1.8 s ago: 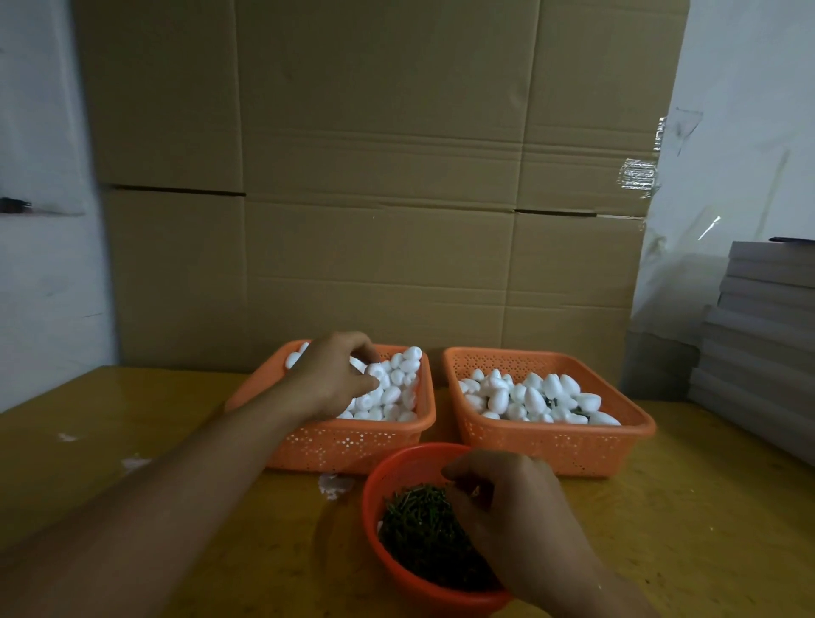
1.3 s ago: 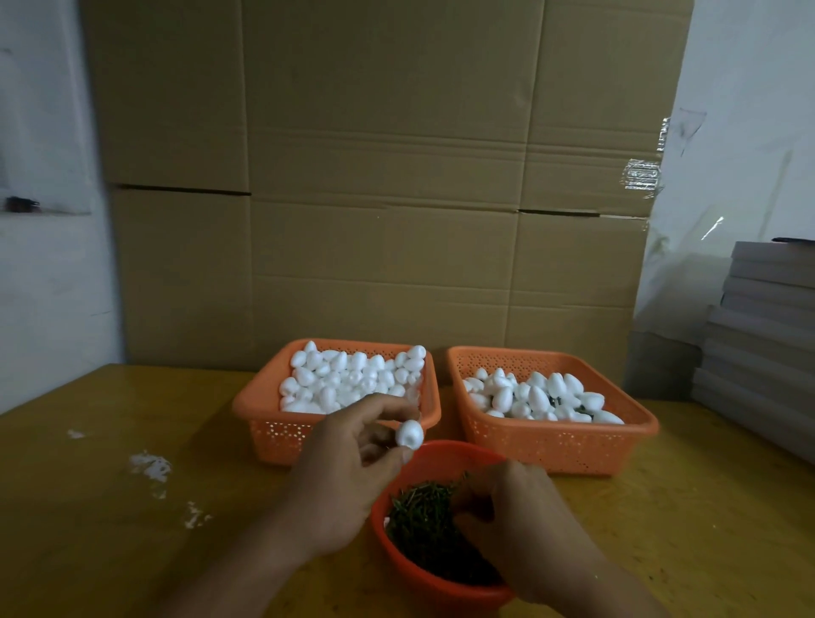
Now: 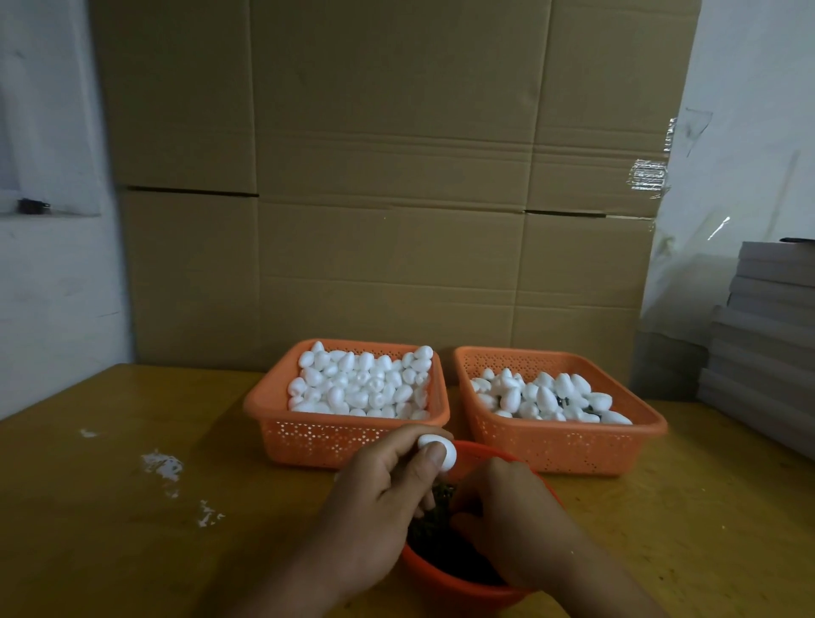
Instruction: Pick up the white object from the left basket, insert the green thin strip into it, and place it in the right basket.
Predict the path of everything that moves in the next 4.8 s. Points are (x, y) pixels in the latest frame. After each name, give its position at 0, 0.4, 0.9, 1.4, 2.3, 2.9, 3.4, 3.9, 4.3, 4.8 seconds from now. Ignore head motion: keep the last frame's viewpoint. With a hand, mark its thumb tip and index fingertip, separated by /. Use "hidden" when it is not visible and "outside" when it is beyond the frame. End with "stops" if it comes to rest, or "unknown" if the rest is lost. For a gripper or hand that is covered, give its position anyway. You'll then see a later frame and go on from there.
white foam egg-shaped bud: (438, 451) (420, 445) (411, 443) (412, 447) (424, 437) (419, 427) (457, 402) (564, 378) hidden hidden
thin green stem: hidden hidden (436, 444) (428, 453) hidden hidden (462, 426) hidden hidden hidden
left hand: (441, 443)/(460, 449) (414, 424)/(437, 445) (407, 414)/(428, 442) (413, 420)/(433, 447) (447, 443)/(444, 451) (436, 432)/(441, 452) (447, 436)/(467, 434) (461, 461)/(469, 469) (463, 468)/(470, 479) (424, 439)/(434, 438)
right hand: (459, 508)/(464, 517) (458, 464)/(465, 476) (456, 460)/(454, 464) (433, 464)/(442, 468) (432, 463)/(428, 468) (431, 466)/(418, 463) (466, 432)/(452, 438) (571, 385)/(567, 391) (578, 394)/(569, 418) (528, 405)/(513, 396)

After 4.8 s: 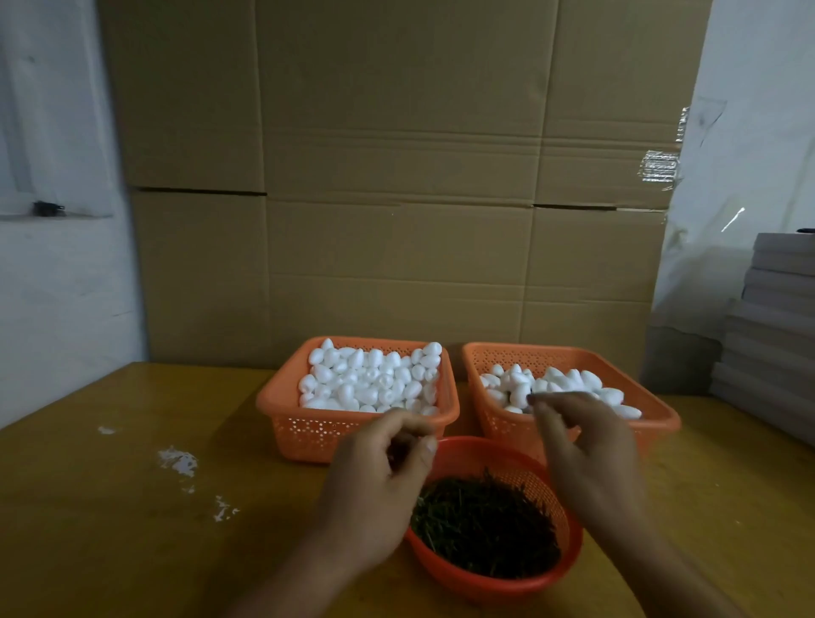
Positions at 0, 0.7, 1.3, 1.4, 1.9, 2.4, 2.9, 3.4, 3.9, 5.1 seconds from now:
white foam egg-shaped bud: hidden hidden hidden hidden (370, 368) (425, 377) (448, 431) (473, 453) (458, 448) (429, 431)
left hand: (436, 435)/(445, 434) (333, 401)/(337, 346) (326, 387)/(327, 356) (331, 404)/(330, 340) (366, 371)/(372, 358) (427, 390)/(435, 376) (450, 449)/(463, 422) (465, 449)/(500, 426) (483, 470)/(474, 432) (418, 416)/(440, 419)
right hand: (539, 400)/(524, 392) (499, 444)/(486, 431) (496, 446)/(484, 432) (497, 446)/(487, 434) (493, 447)/(485, 435) (477, 473)/(470, 442) (479, 491)/(470, 487) (452, 514)/(464, 511) (473, 518)/(477, 501) (477, 462)/(452, 461)

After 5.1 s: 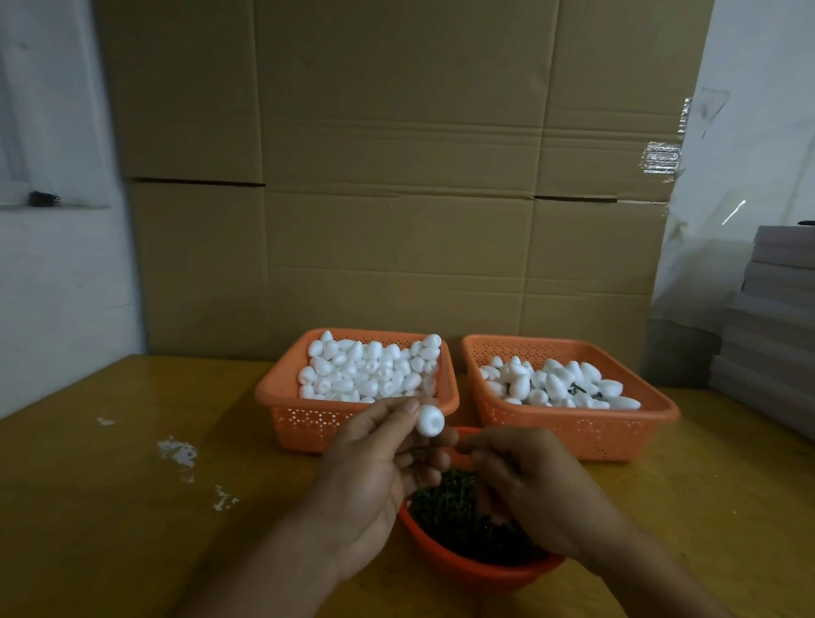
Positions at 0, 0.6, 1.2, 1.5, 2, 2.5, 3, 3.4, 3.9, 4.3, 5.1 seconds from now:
white foam egg-shaped bud: (429, 420) (430, 417) (431, 423) (432, 424) (440, 423) (438, 410) (447, 408) (442, 411) (511, 364) (564, 363) hidden
thin green stem: hidden (475, 414) (449, 424) (448, 425) (450, 428) hidden hidden hidden hidden hidden hidden
left hand: (418, 406)/(440, 409) (421, 397)/(442, 412) (427, 397)/(449, 410) (427, 395)/(449, 414) (439, 401)/(446, 422) (468, 418)/(463, 406) (459, 417)/(468, 416) (458, 418)/(459, 434) (450, 420)/(456, 394) (455, 425)/(463, 441) (438, 420)/(421, 469)
right hand: (476, 452)/(452, 451) (476, 429)/(479, 434) (469, 441)/(459, 430) (466, 441)/(458, 433) (458, 438)/(453, 430) (449, 439)/(439, 427) (450, 444)/(434, 440) (446, 448)/(429, 451) (511, 384)/(502, 395) (574, 374)/(580, 399) (582, 373)/(556, 370)

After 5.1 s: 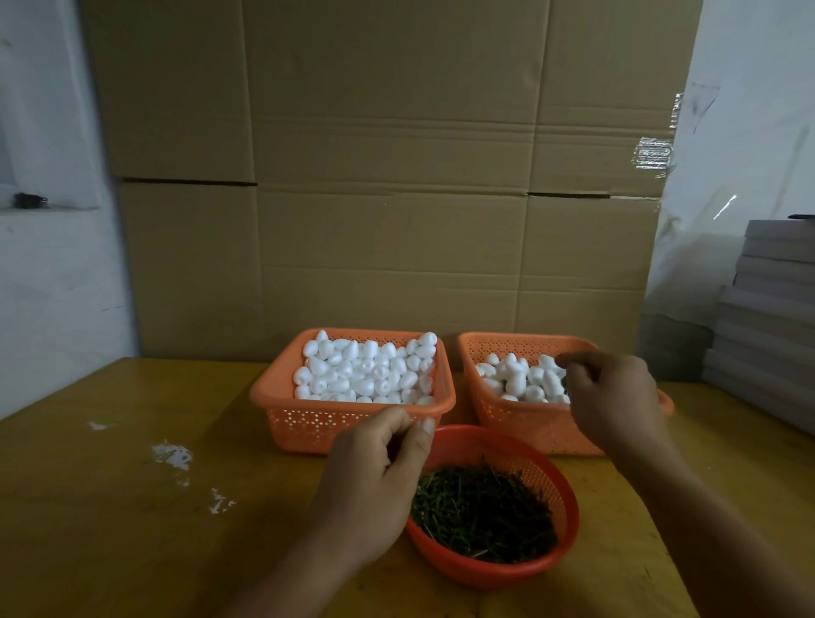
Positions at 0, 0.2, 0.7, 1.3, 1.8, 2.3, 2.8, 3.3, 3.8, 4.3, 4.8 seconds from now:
white foam egg-shaped bud: hidden hidden hidden hidden (383, 354) (421, 399) (449, 427) (446, 419) (424, 416) stops
left hand: (435, 419)/(418, 468) (391, 380)/(379, 435) (341, 384)/(335, 379) (347, 392)/(339, 380) (375, 368)/(380, 350) (423, 414)/(419, 396) (458, 442)/(474, 409) (457, 430)/(465, 410) (418, 393)/(439, 417) stops
right hand: (578, 369)/(552, 366) (533, 417)/(498, 392) (492, 442)/(475, 417) (490, 444)/(476, 420) (488, 444)/(474, 420) (484, 458)/(471, 432) (457, 514)/(474, 500) (456, 482)/(473, 497) (485, 423)/(466, 401) (469, 445)/(473, 436) (474, 435)/(459, 430)

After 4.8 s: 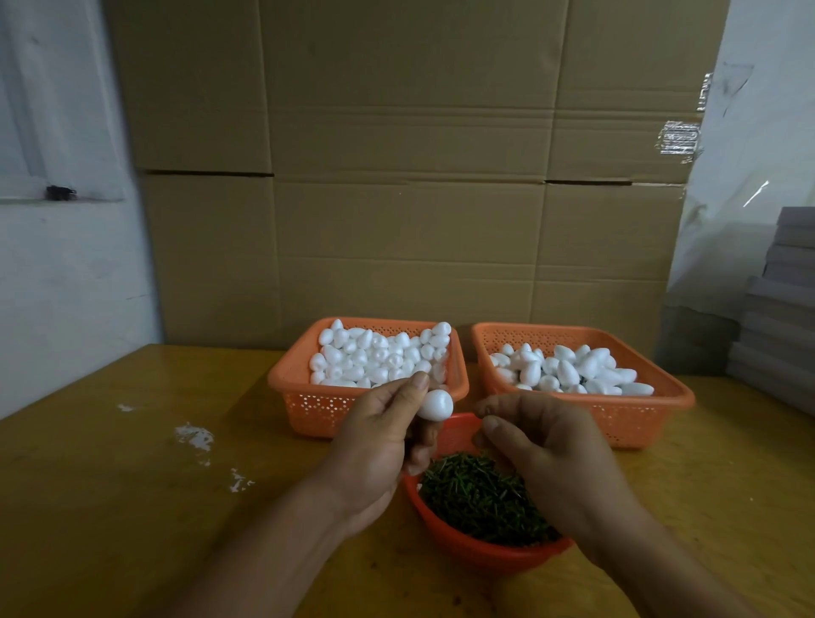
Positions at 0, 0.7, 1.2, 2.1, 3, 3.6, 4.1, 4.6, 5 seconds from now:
white foam egg-shaped bud: (436, 405) (434, 407) (442, 414) (461, 393) (460, 393) (572, 341) hidden hidden hidden
thin green stem: (475, 412) (456, 408) (457, 421) hidden hidden hidden hidden hidden hidden
left hand: (428, 376)/(449, 405) (427, 372)/(448, 415) (437, 377)/(457, 421) (469, 403)/(479, 398) (472, 395)/(480, 408) (473, 417)/(484, 402) (483, 425)/(489, 426) (407, 387)/(424, 393) (348, 362)/(346, 356)
right hand: (486, 420)/(471, 416) (481, 425)/(472, 412) (461, 431)/(460, 423) (462, 424)/(449, 421) (456, 425)/(449, 441) (578, 357)/(572, 362) (603, 363)/(601, 382) (526, 411)/(508, 385) (515, 424)/(501, 406)

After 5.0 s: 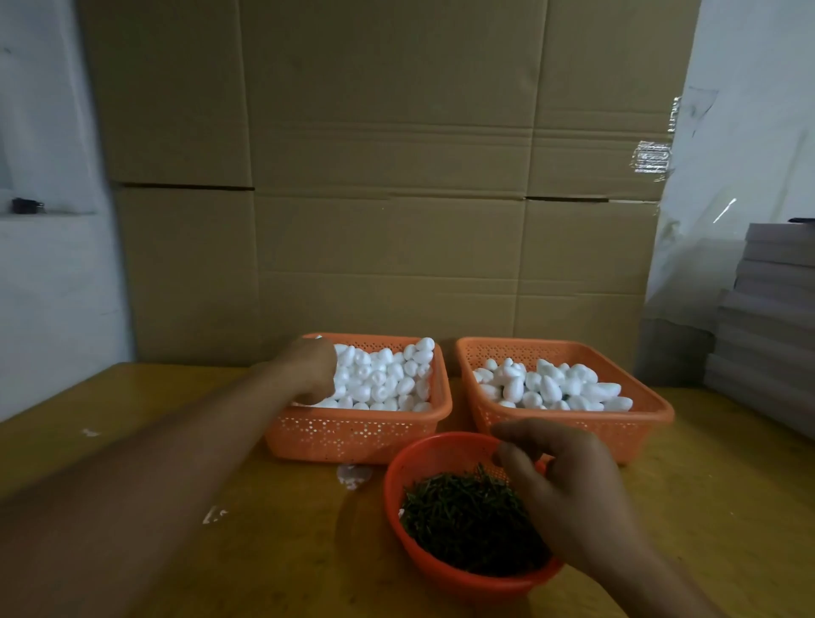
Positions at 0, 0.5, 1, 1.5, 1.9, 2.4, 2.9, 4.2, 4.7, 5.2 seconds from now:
white foam egg-shaped bud: hidden hidden hidden (349, 348) (389, 381) (435, 438) (441, 433) (418, 418) (427, 429) (431, 440)
right hand: (499, 445)/(485, 426) (498, 452)/(482, 434) (497, 451)/(482, 436) (497, 456)/(479, 436) (496, 457)/(478, 434) (476, 483)/(462, 477) (462, 525)/(466, 519) (465, 460)/(460, 446) (466, 443)/(458, 440) (460, 452)/(454, 447)

